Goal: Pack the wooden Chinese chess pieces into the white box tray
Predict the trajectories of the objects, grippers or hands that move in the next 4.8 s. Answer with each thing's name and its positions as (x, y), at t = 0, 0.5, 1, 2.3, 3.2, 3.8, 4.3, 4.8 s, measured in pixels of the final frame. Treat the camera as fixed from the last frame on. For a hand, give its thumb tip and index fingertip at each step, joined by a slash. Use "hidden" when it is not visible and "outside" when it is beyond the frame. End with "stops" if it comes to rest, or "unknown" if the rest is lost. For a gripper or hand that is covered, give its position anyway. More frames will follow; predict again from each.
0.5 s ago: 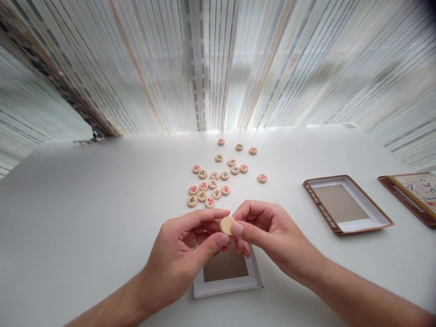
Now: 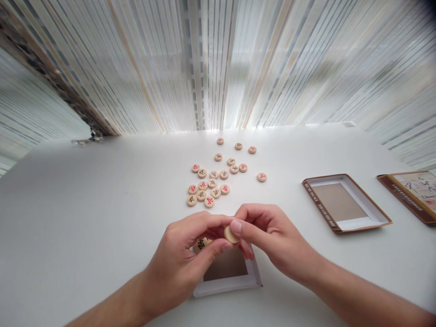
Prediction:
wooden chess piece with red horse character: (232, 234) (230, 229) (231, 232) (227, 226) (226, 227) (227, 228) (217, 242) (215, 245)
left hand: (230, 239)/(245, 220) (227, 236)/(239, 216) (227, 237)/(241, 219) (226, 232)/(237, 215) (227, 226)/(229, 218) (228, 229)/(230, 223) (200, 199)/(207, 207) (201, 201)/(208, 208)
right hand: (223, 230)/(236, 242) (224, 241)/(234, 238) (228, 229)/(233, 239) (226, 250)/(226, 233) (232, 230)/(221, 225) (227, 237)/(220, 226) (223, 249)/(215, 252) (220, 252)/(215, 258)

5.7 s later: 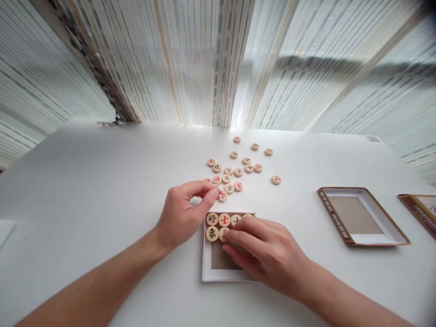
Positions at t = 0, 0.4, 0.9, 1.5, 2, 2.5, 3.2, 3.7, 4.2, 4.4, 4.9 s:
left hand: (217, 191)/(222, 199) (213, 186)/(217, 194) (204, 176)/(207, 183) (199, 178)/(201, 176) (204, 180)/(204, 178) (208, 182)/(207, 182) (208, 182)/(209, 183) stops
right hand: (230, 242)/(225, 242) (255, 201)/(253, 207) (256, 190)/(254, 199) (253, 189)/(250, 198) (245, 184)/(246, 196) (248, 200)/(252, 213) (247, 198)/(251, 212) (247, 198)/(251, 211) (252, 177)/(251, 187) (256, 166)/(253, 171) (245, 161)/(249, 165)

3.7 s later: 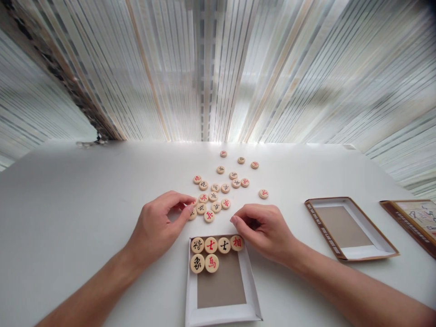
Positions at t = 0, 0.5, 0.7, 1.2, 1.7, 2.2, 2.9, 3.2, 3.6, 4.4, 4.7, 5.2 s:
wooden chess piece with black horse character: (233, 175) (233, 175) (233, 175) (234, 177) (225, 219) (223, 243) (221, 248) (222, 243) (223, 240) (229, 252) stops
left hand: (194, 205)/(196, 204) (191, 202)/(195, 202) (190, 204)/(195, 204) (191, 206)/(197, 205) (204, 220)/(210, 222) (220, 240)/(224, 246) (223, 244)/(225, 256) (218, 243)/(222, 236) (221, 243)/(227, 231) (223, 257)/(232, 246) (226, 261)/(233, 248) (226, 263)/(236, 250)
right hand: (235, 218)/(240, 234) (239, 195)/(240, 206) (242, 183)/(241, 187) (233, 177)/(237, 181) (222, 228)/(223, 218) (222, 255)/(214, 234) (220, 253)/(218, 246) (225, 241)/(218, 226) (224, 240)/(215, 226) (218, 281)/(231, 248) (222, 262)/(230, 251) (219, 286)/(230, 253)

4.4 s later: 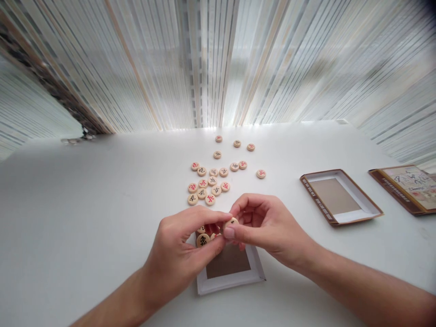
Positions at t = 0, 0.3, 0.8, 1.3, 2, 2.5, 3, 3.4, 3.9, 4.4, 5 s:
wooden chess piece with black horse character: (231, 226) (229, 227) (231, 228) (227, 223) (228, 220) (231, 220) (228, 215) (227, 215) (228, 217) (228, 218) (229, 222)
left hand: (225, 232)/(234, 221) (228, 235)/(234, 222) (228, 236)/(237, 223) (226, 234)/(230, 219) (222, 223)/(231, 215) (227, 228)/(233, 215) (224, 223)/(226, 211) (223, 222)/(227, 208) (228, 228)/(227, 209) (225, 223)/(225, 211) (225, 226)/(228, 215)
right hand: (222, 251)/(232, 223) (225, 234)/(231, 225) (224, 254)/(232, 227) (228, 237)/(228, 224) (221, 244)/(226, 218) (224, 235)/(227, 220) (229, 232)/(225, 205) (229, 232)/(225, 206) (227, 246)/(225, 213) (227, 238)/(227, 216) (227, 226)/(231, 230)

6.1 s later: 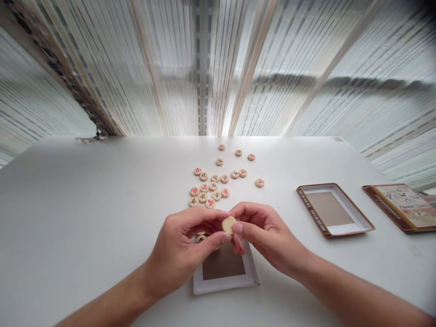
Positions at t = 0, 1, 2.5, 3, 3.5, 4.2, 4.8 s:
wooden chess piece with black horse character: (230, 225) (232, 230) (226, 219) (228, 220) (227, 223) (229, 249) (227, 243)
left hand: (229, 235)/(234, 218) (231, 235)/(236, 224) (225, 227)/(227, 218) (215, 221)/(221, 210) (225, 227)/(227, 221) (206, 203)/(211, 206) (205, 205)/(211, 207)
right hand: (227, 226)/(226, 230) (227, 247)/(232, 233) (225, 239)/(221, 221) (226, 234)/(226, 217) (228, 232)/(226, 225) (236, 252)/(230, 259) (231, 246)/(237, 264)

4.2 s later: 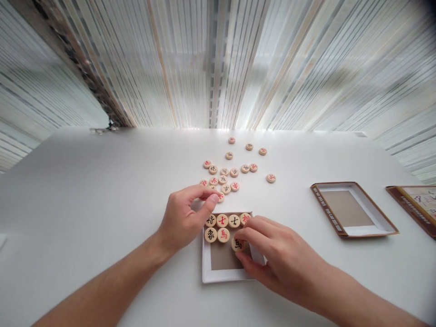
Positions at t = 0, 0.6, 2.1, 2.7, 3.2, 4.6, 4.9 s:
wooden chess piece with black chariot character: (224, 172) (224, 172) (224, 172) (224, 172) (227, 172) (223, 193) (223, 195)
left hand: (215, 196)/(220, 199) (215, 198)/(221, 200) (202, 185)/(205, 185) (203, 185)/(206, 185) (202, 185)/(206, 185) (221, 198)/(226, 198) (222, 196)/(224, 199)
right hand: (244, 246)/(239, 252) (240, 240)/(245, 257) (251, 195)/(246, 197) (227, 172)/(217, 169) (227, 177)/(220, 174) (221, 204)/(225, 195) (222, 207)/(225, 198)

